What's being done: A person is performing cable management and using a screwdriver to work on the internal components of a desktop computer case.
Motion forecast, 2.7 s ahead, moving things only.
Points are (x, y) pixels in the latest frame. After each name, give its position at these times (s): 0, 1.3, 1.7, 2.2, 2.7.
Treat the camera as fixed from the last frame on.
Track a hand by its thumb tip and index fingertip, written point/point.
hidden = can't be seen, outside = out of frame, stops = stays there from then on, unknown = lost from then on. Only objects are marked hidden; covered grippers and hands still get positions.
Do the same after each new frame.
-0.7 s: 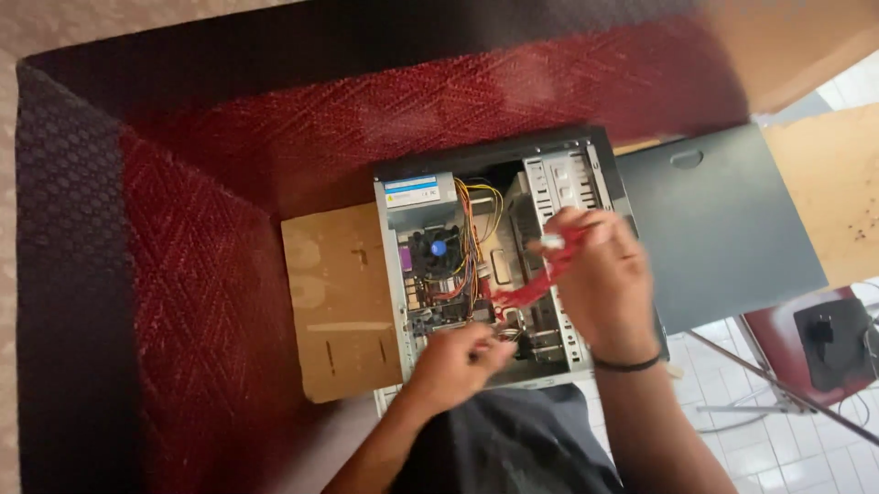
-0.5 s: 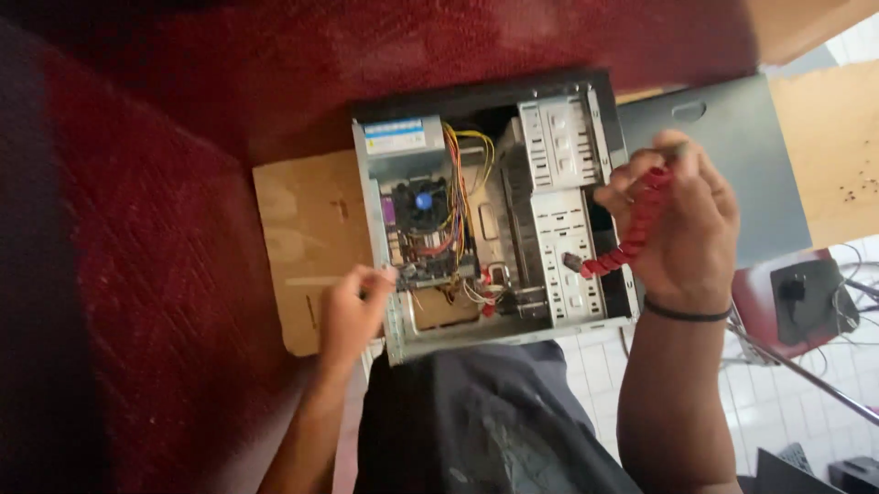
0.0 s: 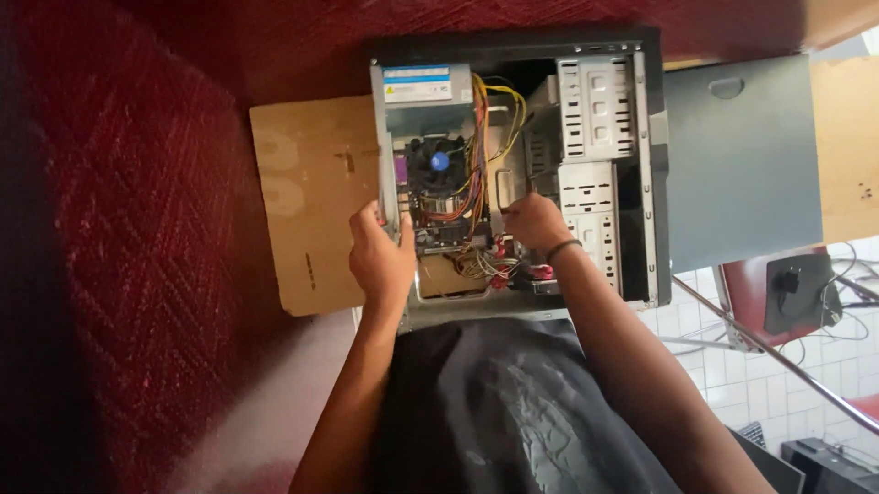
red coiled SATA cable: (511, 250) (508, 263) (504, 269) (501, 264) (502, 262)
right hand: (507, 222)/(510, 227) (511, 235)/(513, 243) (499, 238)/(502, 239) (504, 222)/(507, 231) (493, 228)/(497, 241)

